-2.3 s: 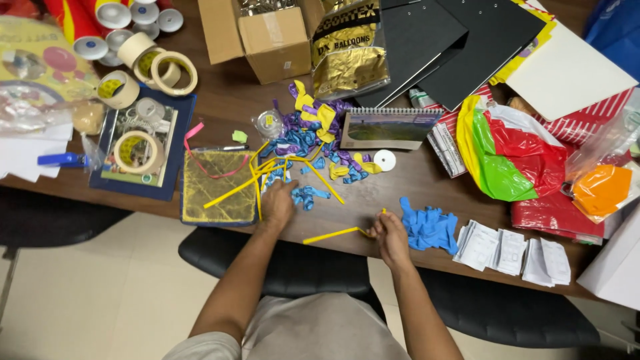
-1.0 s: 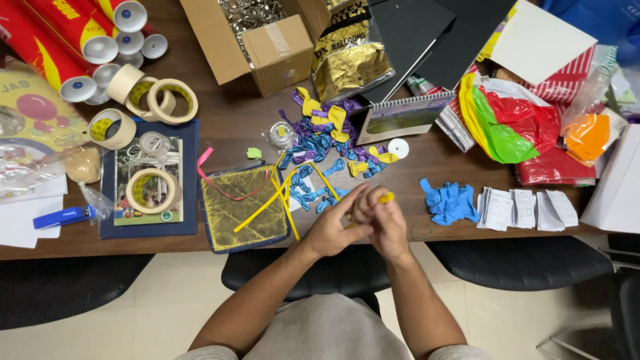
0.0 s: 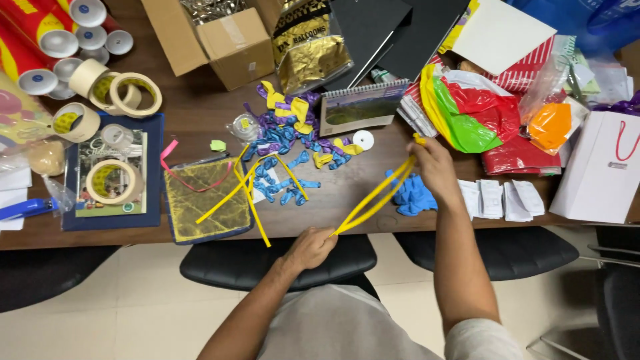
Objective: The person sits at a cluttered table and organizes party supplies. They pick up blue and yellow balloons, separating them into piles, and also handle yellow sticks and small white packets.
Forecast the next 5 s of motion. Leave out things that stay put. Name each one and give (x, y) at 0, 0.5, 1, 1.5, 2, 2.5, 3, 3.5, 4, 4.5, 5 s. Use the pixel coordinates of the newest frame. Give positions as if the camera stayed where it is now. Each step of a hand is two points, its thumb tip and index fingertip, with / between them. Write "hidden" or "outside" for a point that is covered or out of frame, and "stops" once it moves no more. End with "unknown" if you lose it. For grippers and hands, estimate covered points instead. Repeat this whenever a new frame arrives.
pair of long yellow balloons: (378, 198) (379, 183) (381, 183) (379, 189) stops
pair of long yellow balloons: (247, 185) (247, 185) (247, 185) (247, 185) (247, 185) (247, 191) (237, 160) (245, 171) (279, 184) (319, 180) (393, 182)
left hand: (336, 239)/(331, 242) (373, 233)/(365, 232) (384, 235)/(375, 233) (372, 228)/(362, 229) (263, 228)/(259, 226) (257, 235)/(259, 234) (211, 163)/(211, 161) (236, 176)/(235, 171) (278, 191)/(279, 188) (291, 201)/(298, 198) (357, 220)/(359, 218)
right hand: (421, 145)/(413, 150) (387, 146)/(383, 145) (385, 143)/(381, 143) (385, 168)/(386, 157) (324, 197)/(324, 194) (305, 199)/(309, 195) (311, 170)/(312, 167) (279, 175)/(276, 164) (289, 190)/(287, 181) (381, 148)/(370, 145) (450, 107)/(438, 114)

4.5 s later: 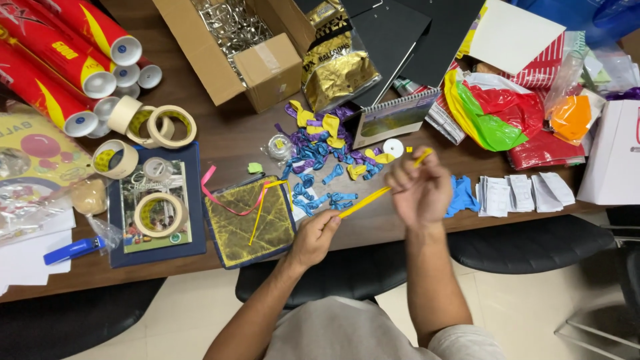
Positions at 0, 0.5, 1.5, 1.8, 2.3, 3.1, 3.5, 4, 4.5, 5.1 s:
pair of long yellow balloons: (374, 197) (432, 193) (410, 196) (407, 203) (408, 193) stops
long yellow balloon: (262, 200) (262, 200) (262, 200) (262, 200) (252, 198) (275, 209) (390, 204) (453, 194) (437, 184) (429, 183)
left hand: (338, 219)/(343, 215) (398, 231)/(398, 229) (407, 232)/(404, 234) (376, 219)/(371, 217) (253, 237)/(239, 231) (272, 221)/(271, 216) (391, 216)/(383, 188) (440, 233)/(440, 232) (419, 212)/(404, 197) (431, 228)/(423, 231)
right hand: (430, 161)/(419, 159) (480, 117)/(470, 124) (406, 161)/(407, 149) (401, 185)/(400, 176) (359, 216)/(356, 212) (330, 230)/(331, 207) (382, 205)/(373, 209) (444, 135)/(437, 143) (409, 156)/(405, 164) (411, 139)/(406, 141)

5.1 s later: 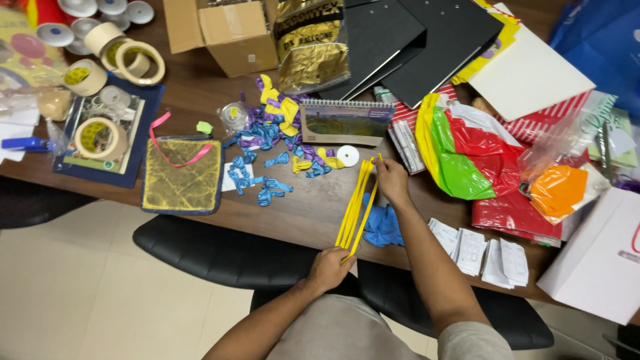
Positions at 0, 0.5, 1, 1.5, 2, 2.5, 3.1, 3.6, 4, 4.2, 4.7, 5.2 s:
long yellow balloon: (367, 212) (356, 218) (349, 216) stops
bunch of metallic blue balloons: (271, 190) (271, 190) (273, 192) (272, 192) (277, 205) (292, 211) (344, 233) (356, 240) (346, 214) (331, 230) (348, 251) (324, 239)
metallic blue balloon: hidden (313, 174) (313, 174) (313, 174) (313, 174) (313, 174) (312, 178) (312, 186) (311, 193) (311, 193) (313, 193) (304, 223)
left hand: (355, 257)/(349, 258) (330, 239)/(327, 238) (271, 205)/(277, 188) (274, 208)/(276, 199) (266, 201)/(267, 196) (294, 200)/(295, 198) (309, 186)/(306, 177) (309, 194)/(307, 191) (311, 221)/(312, 220) (327, 226)/(326, 219) (310, 203)/(319, 195) (302, 217)/(302, 212)
right hand: (379, 161)/(376, 161) (364, 182)/(370, 173) (320, 209)/(322, 204) (287, 202)/(287, 193) (282, 211)/(281, 203) (301, 203)/(298, 195) (357, 218)/(359, 213) (363, 230)/(367, 219) (347, 205)/(347, 189) (332, 210)/(326, 202) (345, 234)/(342, 226) (332, 222)/(327, 216)

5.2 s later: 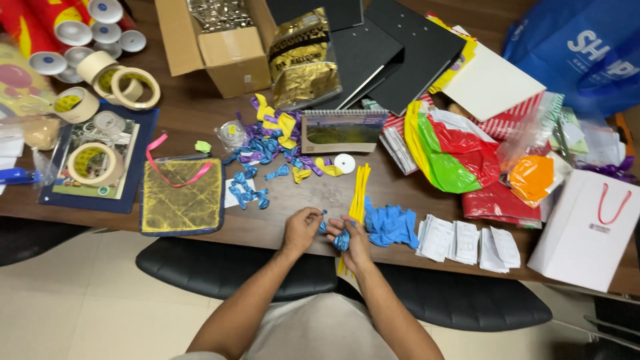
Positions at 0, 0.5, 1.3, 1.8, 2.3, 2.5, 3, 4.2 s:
bunch of metallic blue balloons: (342, 239) (299, 230) (284, 215) (304, 229) (306, 226) (310, 217) (318, 206) (331, 207)
metallic blue balloon: (323, 224) (301, 230) hidden hidden hidden hidden hidden hidden
metallic blue balloon: (277, 172) (277, 172) (282, 210) hidden hidden hidden hidden hidden
metallic blue balloon: hidden hidden hidden (291, 155) (280, 174) (281, 191) (300, 207) hidden
left hand: (321, 218)/(320, 214) (274, 190)/(275, 187) (284, 200)/(285, 197) (294, 166)/(303, 159) (277, 177)/(281, 177) (280, 186)/(281, 183) (300, 206)/(297, 203) (272, 203)/(271, 198)
right hand: (348, 221)/(342, 216) (303, 218)/(298, 214) (296, 205)/(287, 202) (314, 215)/(309, 213) (310, 210)/(308, 211) (309, 201)/(308, 201) (306, 207)/(306, 207) (327, 213)/(334, 200)

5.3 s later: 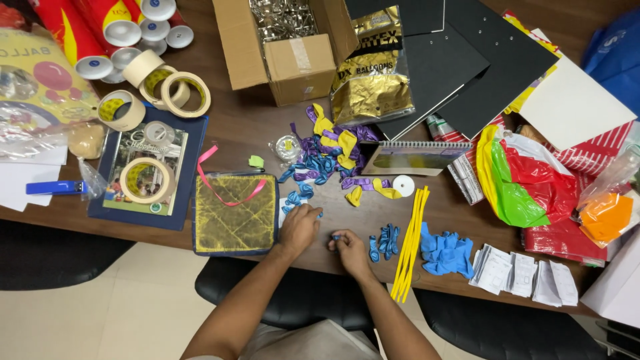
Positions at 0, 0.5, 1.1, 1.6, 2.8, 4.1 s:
metallic blue balloons: (308, 207) (342, 234) (377, 238) (377, 237) (373, 240) (371, 241)
left hand: (317, 222)/(320, 210) (330, 232)/(329, 228) (332, 181)/(327, 170) (321, 173)/(318, 176) (377, 258)/(372, 259) (303, 227)/(306, 225)
right hand: (337, 238)/(333, 235) (351, 226)/(344, 223) (372, 239)/(381, 226) (372, 241)/(378, 227) (384, 241)/(384, 232) (309, 232)/(309, 225)

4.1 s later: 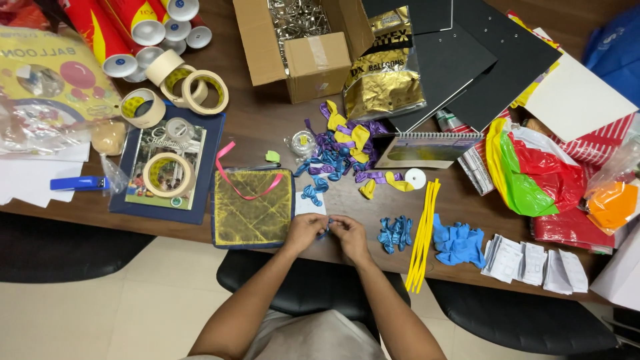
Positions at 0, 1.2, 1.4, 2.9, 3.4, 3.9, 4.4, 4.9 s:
metallic blue balloons: (315, 190) (346, 224) (363, 229) (389, 237) (389, 228) stops
metallic blue balloon: hidden hidden hidden (321, 177) (321, 177) (325, 162) (322, 193) (350, 205)
left hand: (325, 219)/(327, 218) (338, 216)/(336, 210) (356, 224)/(355, 216) (383, 232)/(381, 222) (340, 192)/(338, 188) (328, 172)/(326, 168) (317, 193)/(320, 194) (341, 213)/(341, 208)
right hand: (331, 224)/(329, 217) (359, 217)/(346, 213) (362, 223)/(357, 218) (394, 239)/(399, 223) (380, 230)/(384, 219) (357, 232)/(358, 228) (329, 209)/(329, 201) (358, 204)/(349, 200)

